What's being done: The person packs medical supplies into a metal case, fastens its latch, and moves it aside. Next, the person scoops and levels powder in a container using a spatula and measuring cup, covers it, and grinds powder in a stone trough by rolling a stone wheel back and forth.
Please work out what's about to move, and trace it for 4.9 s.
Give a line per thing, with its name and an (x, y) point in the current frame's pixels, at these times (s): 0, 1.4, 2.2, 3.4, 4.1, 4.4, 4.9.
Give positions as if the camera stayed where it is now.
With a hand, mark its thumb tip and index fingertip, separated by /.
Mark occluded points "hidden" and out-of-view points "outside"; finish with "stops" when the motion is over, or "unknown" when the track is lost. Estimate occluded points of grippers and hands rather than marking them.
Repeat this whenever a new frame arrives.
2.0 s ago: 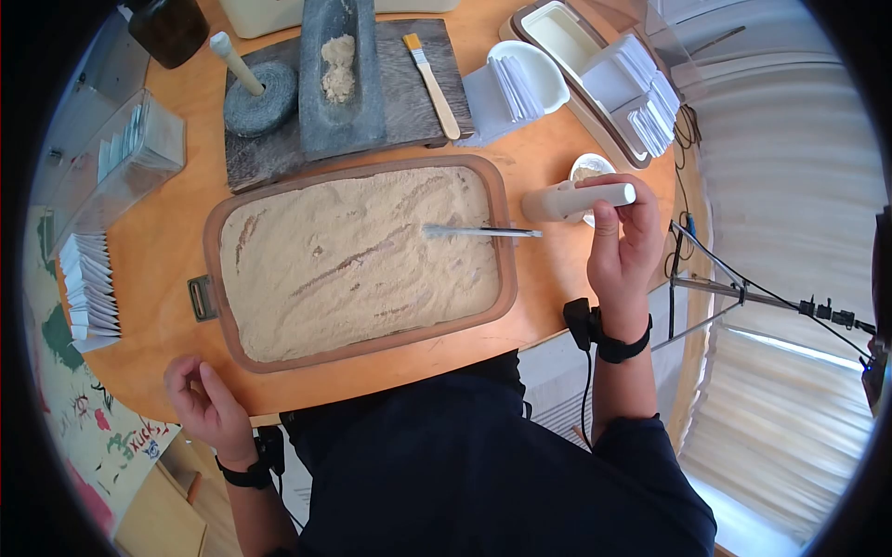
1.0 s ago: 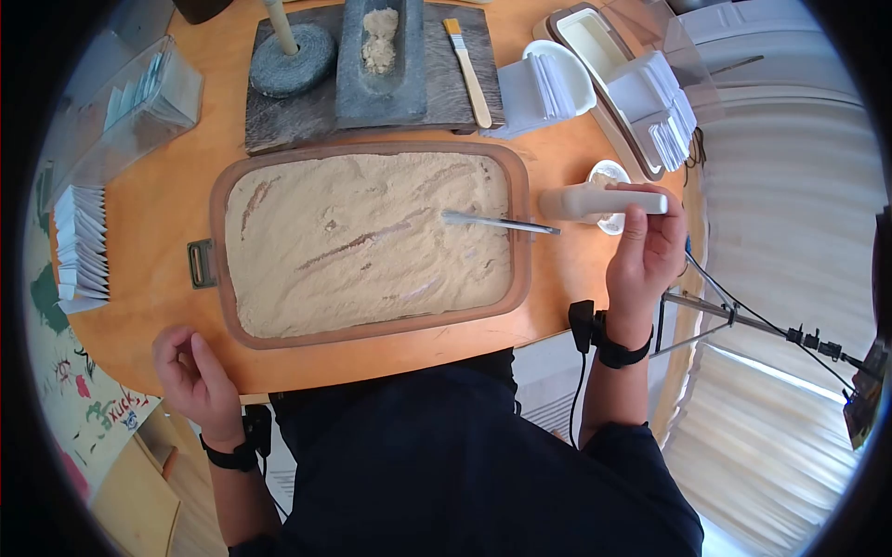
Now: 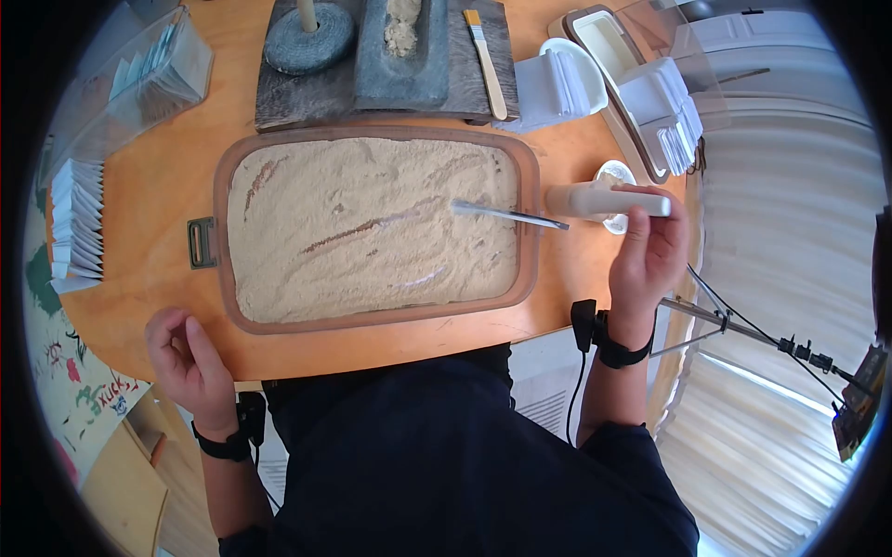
white ceramic pestle: (617, 202) (614, 201) (631, 205) (628, 219) stops
right hand: (639, 206)/(647, 188) (631, 204)/(643, 189) (633, 208)/(651, 196) (622, 225)/(649, 201) (625, 220)/(653, 198) stops

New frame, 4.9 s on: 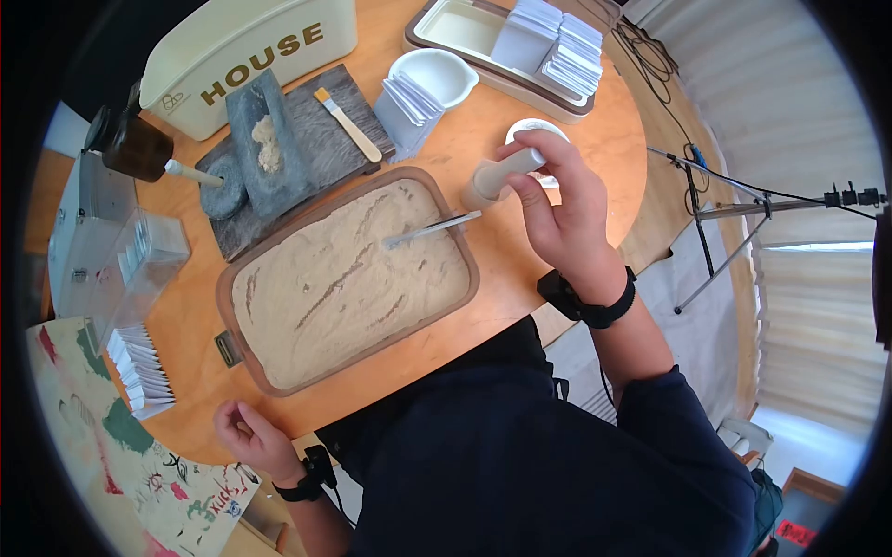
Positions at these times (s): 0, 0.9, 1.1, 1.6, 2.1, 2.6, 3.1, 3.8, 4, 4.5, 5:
left hand: (240, 409)/(232, 402) (184, 394)/(192, 391) (181, 395)/(188, 392) (180, 392)/(186, 393) (178, 391)/(184, 392) (180, 391)/(187, 393) stops
right hand: (508, 178)/(506, 140) (511, 182)/(510, 149) (512, 181)/(513, 148) (513, 182)/(513, 149) (515, 184)/(515, 149) (515, 185)/(513, 151) (516, 186)/(517, 151) (520, 178)/(524, 144) (516, 178)/(519, 147) (512, 179)/(516, 144) (520, 172)/(529, 134)

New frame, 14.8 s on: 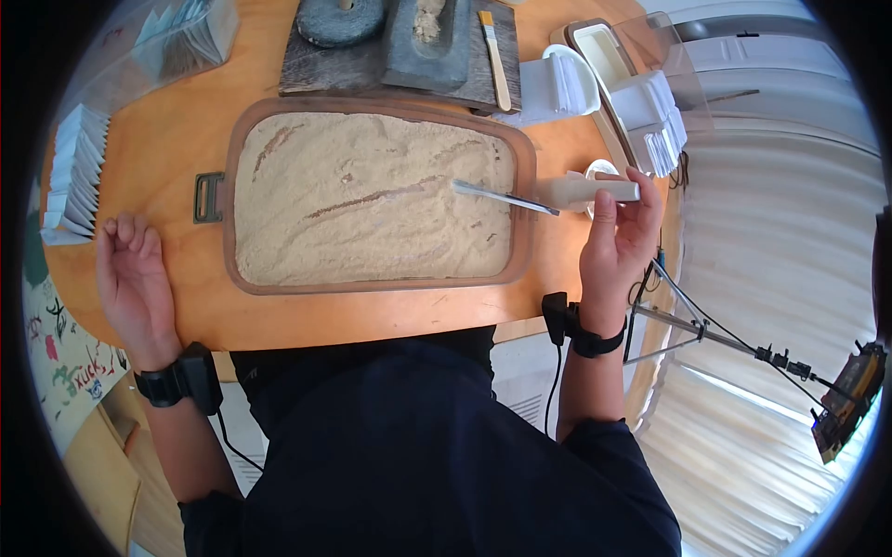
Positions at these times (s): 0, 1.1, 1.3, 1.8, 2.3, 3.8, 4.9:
white ceramic pestle: (595, 191) (606, 194) (605, 191) (593, 187) (602, 190) (597, 189) (639, 197)
right hand: (603, 193)/(630, 169) (610, 194)/(638, 172) (616, 194)/(645, 172) (611, 191)/(638, 171) (607, 190)/(632, 170) (617, 195)/(646, 175) (669, 209)/(669, 191)

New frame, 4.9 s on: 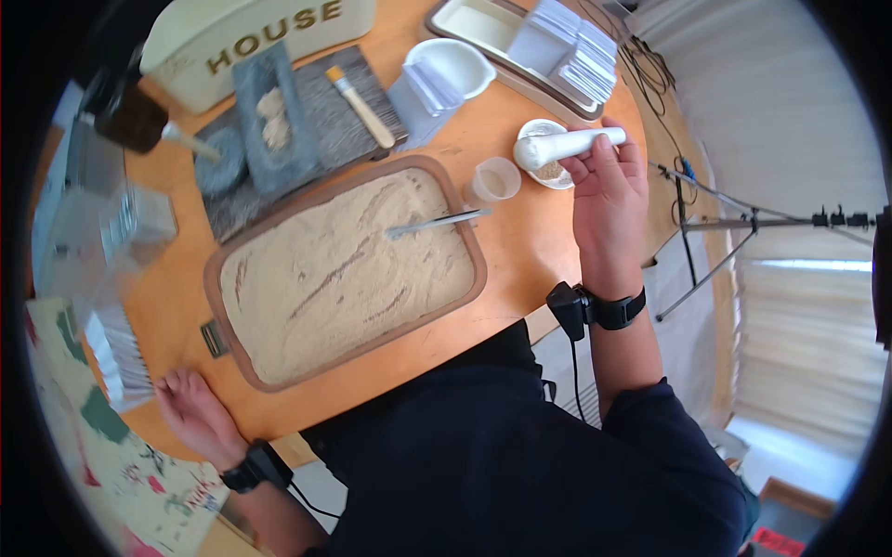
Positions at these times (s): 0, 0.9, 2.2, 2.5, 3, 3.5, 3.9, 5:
white ceramic pestle: (569, 143) (548, 156) (520, 161) (522, 162) (525, 161) (523, 159) (527, 160) (514, 168)
right hand: (605, 138)/(600, 118) (545, 167)/(561, 128) (526, 169)/(530, 135) (522, 172)/(526, 135) (524, 171)/(531, 134) (523, 168)/(529, 131) (527, 168)/(539, 133) (515, 176)/(517, 139)

